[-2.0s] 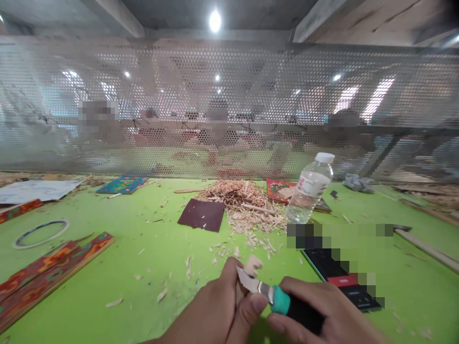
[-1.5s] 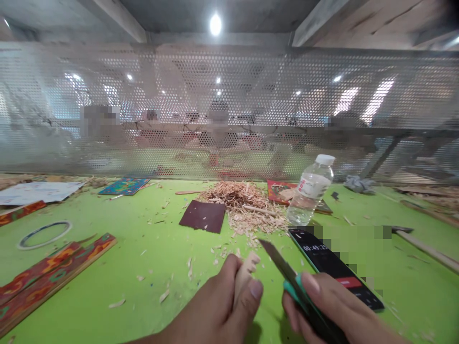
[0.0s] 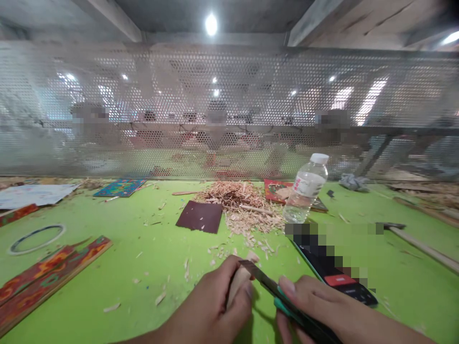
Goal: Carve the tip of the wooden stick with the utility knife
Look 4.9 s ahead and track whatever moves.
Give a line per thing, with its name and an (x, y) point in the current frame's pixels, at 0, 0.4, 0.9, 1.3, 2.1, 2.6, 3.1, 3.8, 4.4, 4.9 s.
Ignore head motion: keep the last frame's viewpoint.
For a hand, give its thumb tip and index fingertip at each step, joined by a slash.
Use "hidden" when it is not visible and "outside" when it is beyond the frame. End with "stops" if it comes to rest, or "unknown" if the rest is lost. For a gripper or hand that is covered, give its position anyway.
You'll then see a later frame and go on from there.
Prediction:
pale wooden stick: (239, 281) (244, 277) (230, 293) (232, 279) (233, 275) (239, 286) (238, 285) stops
black and teal utility knife: (285, 301) (301, 284) (298, 279) (295, 269) (284, 283) (280, 291) stops
left hand: (256, 280)/(253, 291) (256, 267)/(261, 288) (237, 263)/(268, 287) (271, 284)/(259, 276) (276, 291)/(262, 287) (271, 297)/(266, 293) (264, 288)/(259, 286) (271, 292)/(246, 308) (271, 295)/(251, 308) (270, 291)/(254, 306)
right hand: (272, 273)/outside (285, 258)/(297, 331) (290, 256)/(298, 315) (288, 247)/(285, 295) (273, 291)/(276, 309) (262, 306)/(278, 319) (262, 307)/(275, 315) (267, 294)/(281, 324) (267, 297)/(291, 331) (270, 290)/(287, 326)

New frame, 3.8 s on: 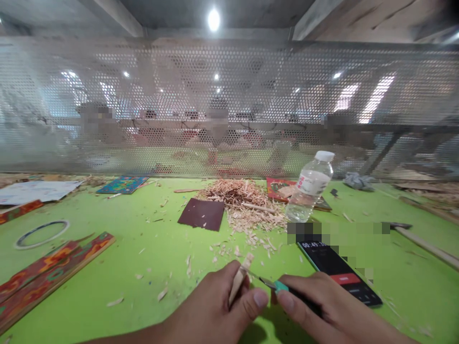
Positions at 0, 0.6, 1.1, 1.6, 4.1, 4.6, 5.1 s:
black and teal utility knife: (283, 289) (281, 288) (279, 288) (280, 287) (301, 249) (292, 262) (281, 278)
left hand: (273, 290)/(248, 305) (273, 293)/(253, 305) (272, 289)/(256, 304) (269, 287)/(253, 306) (263, 281)/(243, 302) (280, 317)/(264, 301) (274, 302)/(250, 303)
right hand: (269, 292)/(283, 322) (269, 295)/(292, 329) (272, 288)/(288, 324) (271, 286)/(286, 323) (289, 248)/(300, 264) unknown

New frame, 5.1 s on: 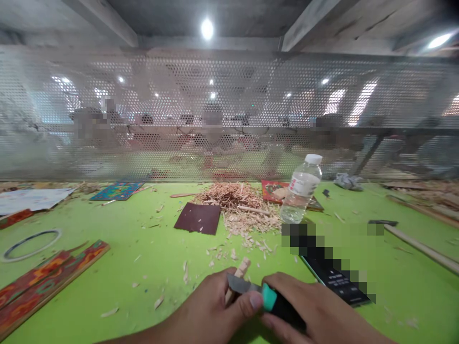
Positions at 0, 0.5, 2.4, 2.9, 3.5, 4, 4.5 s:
pale wooden stick: (234, 287) (233, 285) (229, 280) stops
black and teal utility knife: (277, 279) (265, 299) (258, 308) (258, 307) (264, 291) (266, 295) (267, 289)
left hand: (270, 303)/(247, 306) (266, 287)/(242, 307) (253, 278)/(247, 299) (259, 280)/(251, 302) (261, 289)/(267, 287) (269, 303)/(268, 301) (265, 293)/(265, 293)

